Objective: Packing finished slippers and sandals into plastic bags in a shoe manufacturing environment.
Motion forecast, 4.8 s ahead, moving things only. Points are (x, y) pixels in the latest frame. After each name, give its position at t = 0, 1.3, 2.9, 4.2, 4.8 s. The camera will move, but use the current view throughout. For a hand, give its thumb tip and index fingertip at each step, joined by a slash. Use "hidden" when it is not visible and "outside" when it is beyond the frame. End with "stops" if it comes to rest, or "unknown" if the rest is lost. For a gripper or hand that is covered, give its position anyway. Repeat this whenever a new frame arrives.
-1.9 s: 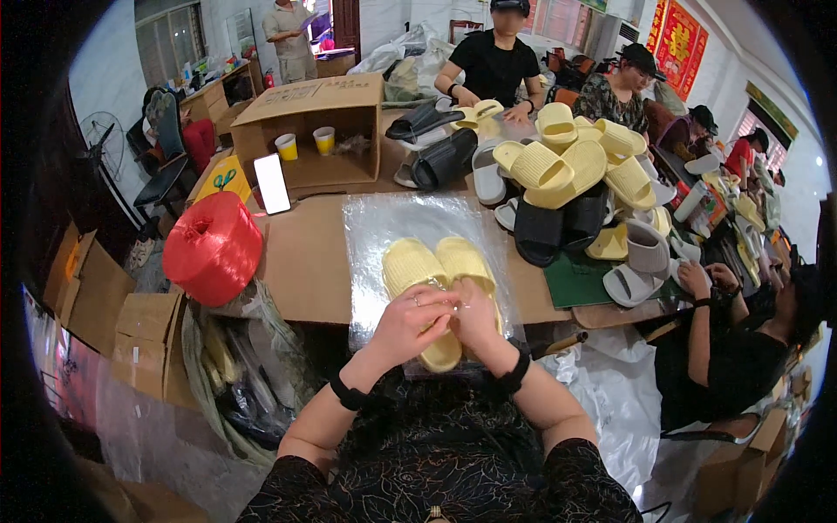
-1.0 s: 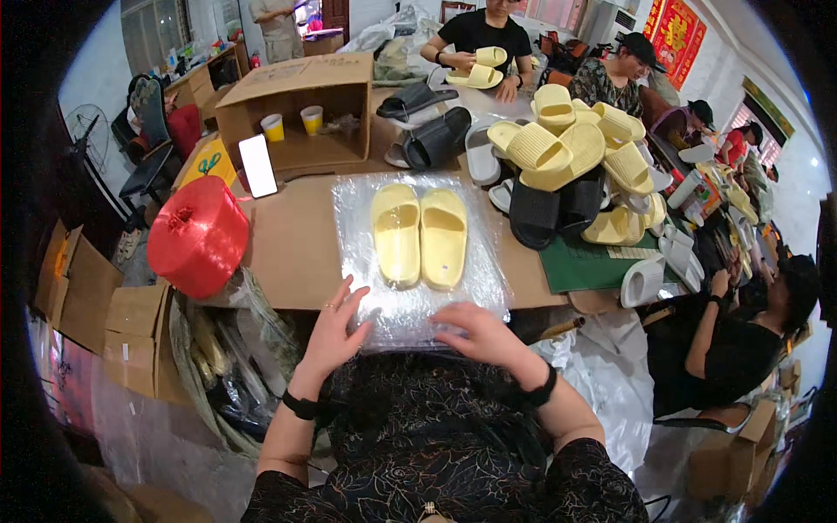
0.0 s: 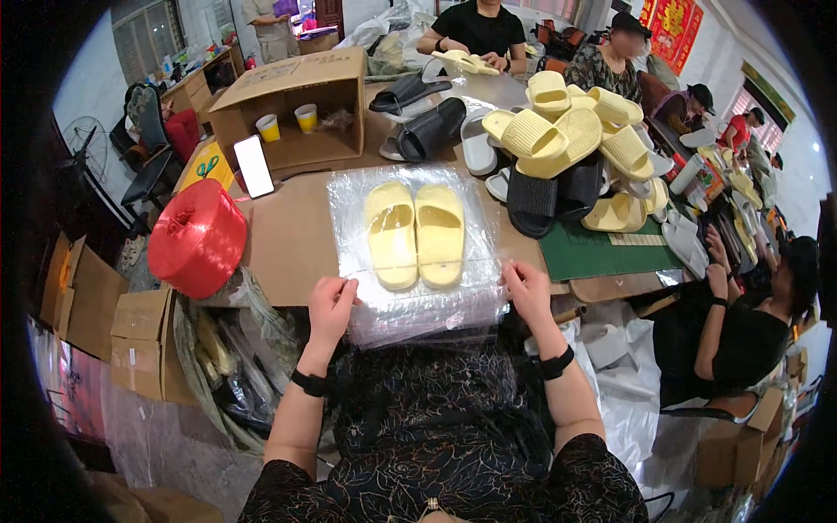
pair of yellow slippers: (415, 235) (415, 235) (434, 218) (303, 381) hidden
clear plastic bag: (418, 242) (414, 240) (437, 220) (302, 379) hidden
green woven sack: (238, 356) (238, 356) (238, 356) (260, 368) (240, 372)
left hand: (356, 285)/(356, 292) (400, 292)/(398, 264) (423, 302)/(420, 276) (296, 370)/(293, 366) (319, 391)/(317, 389)
right hand: (505, 268)/(501, 275) (457, 265)/(475, 254) (458, 275)/(478, 245) (308, 369)/(324, 368) (294, 379)/(278, 384)

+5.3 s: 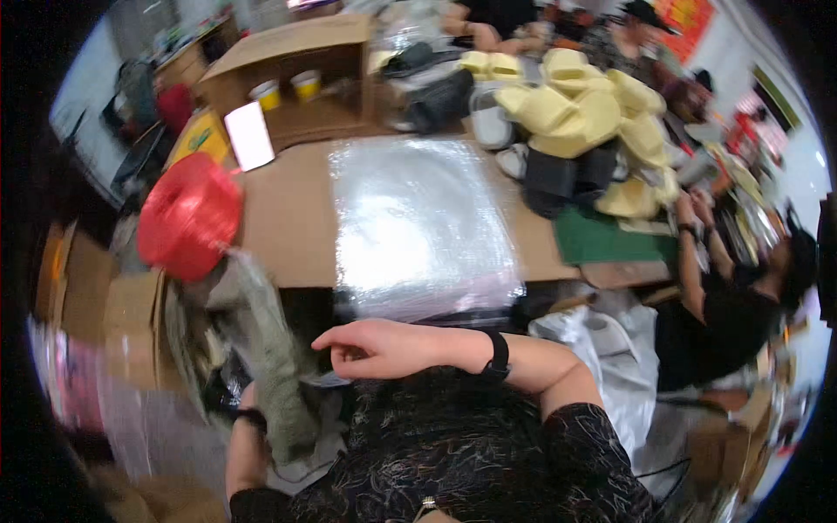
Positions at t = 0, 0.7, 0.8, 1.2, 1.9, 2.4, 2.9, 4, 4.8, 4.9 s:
pair of white slippers: (610, 344) (610, 344) (607, 337) (621, 323) (620, 230) (428, 203) (411, 217) (487, 211) (566, 272) (561, 280)
left hand: (269, 357)/(270, 355) (381, 320)/(385, 282) (394, 319)/(398, 280) (402, 308)/(402, 266) (410, 309)/(408, 267) (425, 302)/(407, 270) (404, 272)/(397, 274) (421, 308)/(407, 273) (420, 291)/(419, 269) (422, 291)/(422, 272)
right hand: (341, 368)/(325, 350) (621, 365)/(626, 368) (609, 358)/(617, 361) (629, 334)/(625, 341) (721, 224)/(709, 196) (491, 161)/(486, 165) (410, 218)/(427, 200) (496, 215)/(511, 222) (577, 273)/(575, 270) (570, 280)/(569, 277)

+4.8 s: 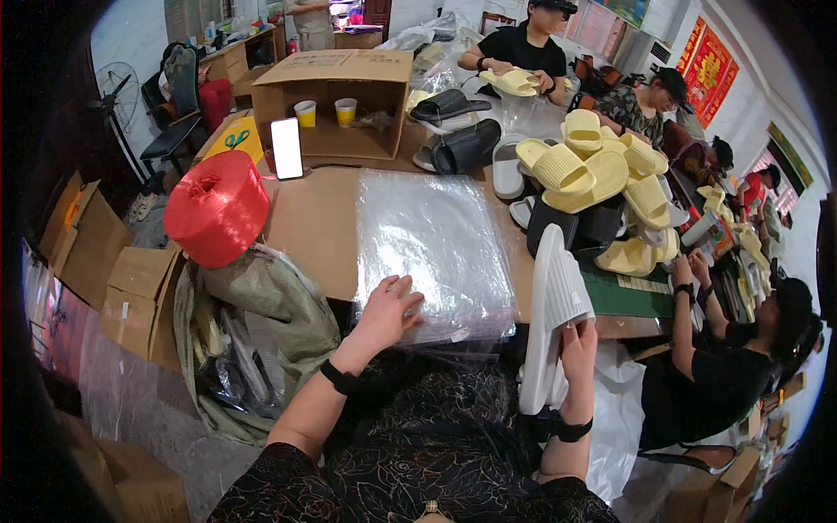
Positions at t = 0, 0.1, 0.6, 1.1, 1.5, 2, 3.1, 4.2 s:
pair of white slippers: (555, 314) (549, 321) (529, 347) (491, 350) (488, 330) (451, 291) (431, 250) (437, 247)
left hand: (419, 316)/(421, 297) (421, 316)/(424, 299) (417, 297)/(417, 294) (432, 295)/(437, 287) (446, 304)/(455, 297) unknown
right hand: (566, 317)/(564, 314) (558, 323)/(558, 321) (546, 352)/(551, 337) (497, 356)/(511, 350) (479, 340)/(491, 333) (456, 302)/(467, 291) (491, 359)/(487, 349) (520, 276)/(514, 278)

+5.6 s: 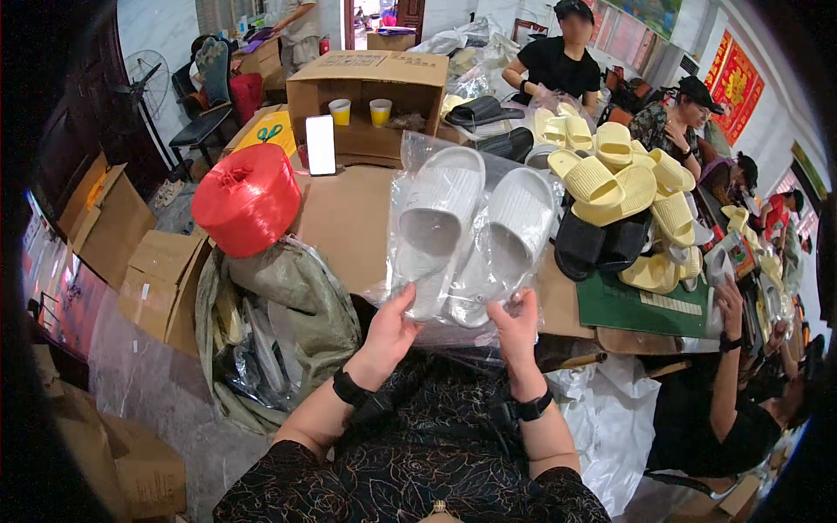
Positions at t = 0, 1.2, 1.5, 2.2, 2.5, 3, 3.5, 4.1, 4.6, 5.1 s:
pair of white slippers: (471, 235) (266, 360) (307, 326) (327, 324) (298, 323) (302, 327) (309, 333) stops
clear plastic bag: (468, 235) (264, 361) (307, 326) (327, 324) (298, 323) (302, 327) (309, 333) stops
pair of white slippers: hidden (647, 308) (647, 308) (647, 308) (647, 308) (647, 308) (652, 311) (644, 300) (515, 260) (470, 269)
left hand: (409, 285)/(425, 281) (251, 358)/(249, 346) (324, 343)/(317, 344) (352, 313)/(349, 304) (325, 340)/(311, 324) (313, 308)/(303, 309) (436, 325)/(438, 297) stops
right hand: (490, 303)/(508, 298) (501, 319)/(510, 307) (499, 321)/(506, 312) (505, 323)/(514, 317) (494, 321)/(502, 315) (494, 322)/(504, 311) (663, 311)/(686, 310) (658, 304)/(657, 307) (553, 275)/(545, 246) (472, 268)/(488, 247)

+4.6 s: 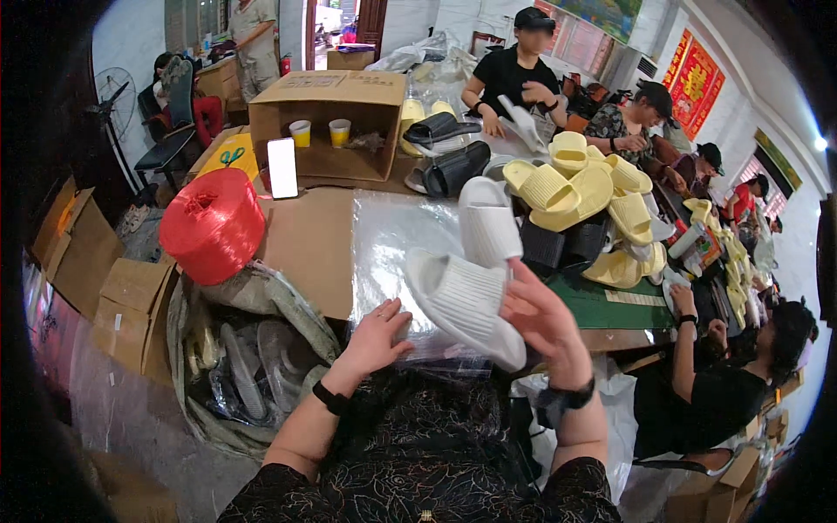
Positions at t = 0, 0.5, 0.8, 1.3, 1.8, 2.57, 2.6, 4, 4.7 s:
pair of white slippers: (476, 272) (434, 283) (435, 272) (480, 284) (559, 334) (552, 358) (552, 358) (479, 344) (426, 253)
clear plastic bag: (405, 261) (405, 261) (405, 261) (405, 261) (424, 276) (426, 279) (425, 279) (431, 276) (433, 271)
left hand: (409, 345)/(407, 315) (410, 346)/(409, 313) (408, 346)/(409, 313) (411, 344)/(410, 316) (424, 340)/(424, 310) (416, 332)/(416, 325) (413, 327)/(414, 322) (445, 332)/(461, 313) (410, 348)/(436, 329)
right hand: (514, 283)/(505, 256) (435, 282)/(450, 261) (436, 268)/(452, 262) (489, 281)/(499, 287) (559, 339)/(560, 326) (550, 364)/(561, 344) (549, 364)/(562, 342) (474, 346)/(485, 342) (419, 248)/(432, 251)

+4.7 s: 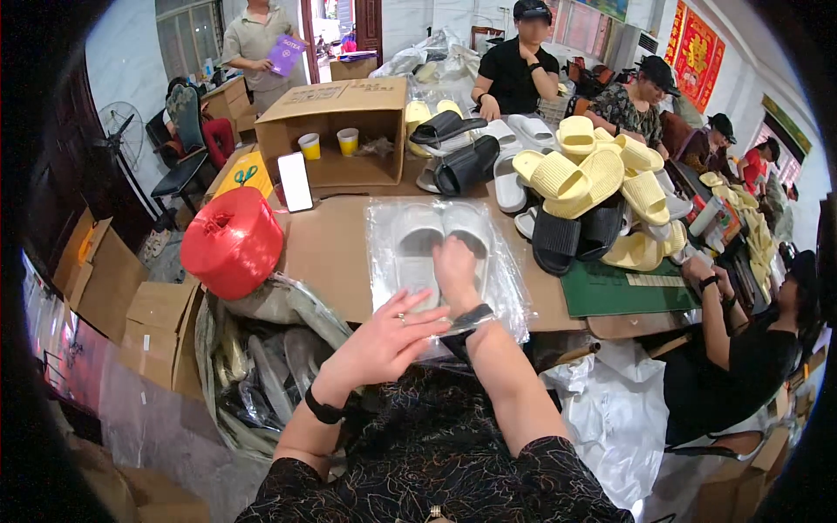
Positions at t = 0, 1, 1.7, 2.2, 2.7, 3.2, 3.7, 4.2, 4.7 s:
pair of white slippers: (439, 251) (437, 268) (459, 271) (458, 263) (439, 247) (330, 275) (258, 380) (320, 360) hidden
clear plastic bag: (442, 268) (440, 277) (448, 272) (445, 264) (434, 250) (329, 275) (258, 382) (320, 360) hidden
left hand: (424, 346)/(449, 325) (382, 322)/(383, 327) (397, 320)/(405, 314) (382, 304)/(392, 299) (408, 304)/(412, 292) (306, 348)/(303, 323) (221, 396)/(226, 387) (300, 313)/(302, 309) (292, 337)/(293, 336)
right hand: (432, 248)/(446, 249) (505, 307)/(503, 307) (523, 279)/(519, 272) (491, 301)/(496, 298) (469, 303)/(485, 285) (451, 333)/(458, 306) (490, 314)/(492, 309) (488, 318)/(491, 316) (473, 322)/(476, 318)

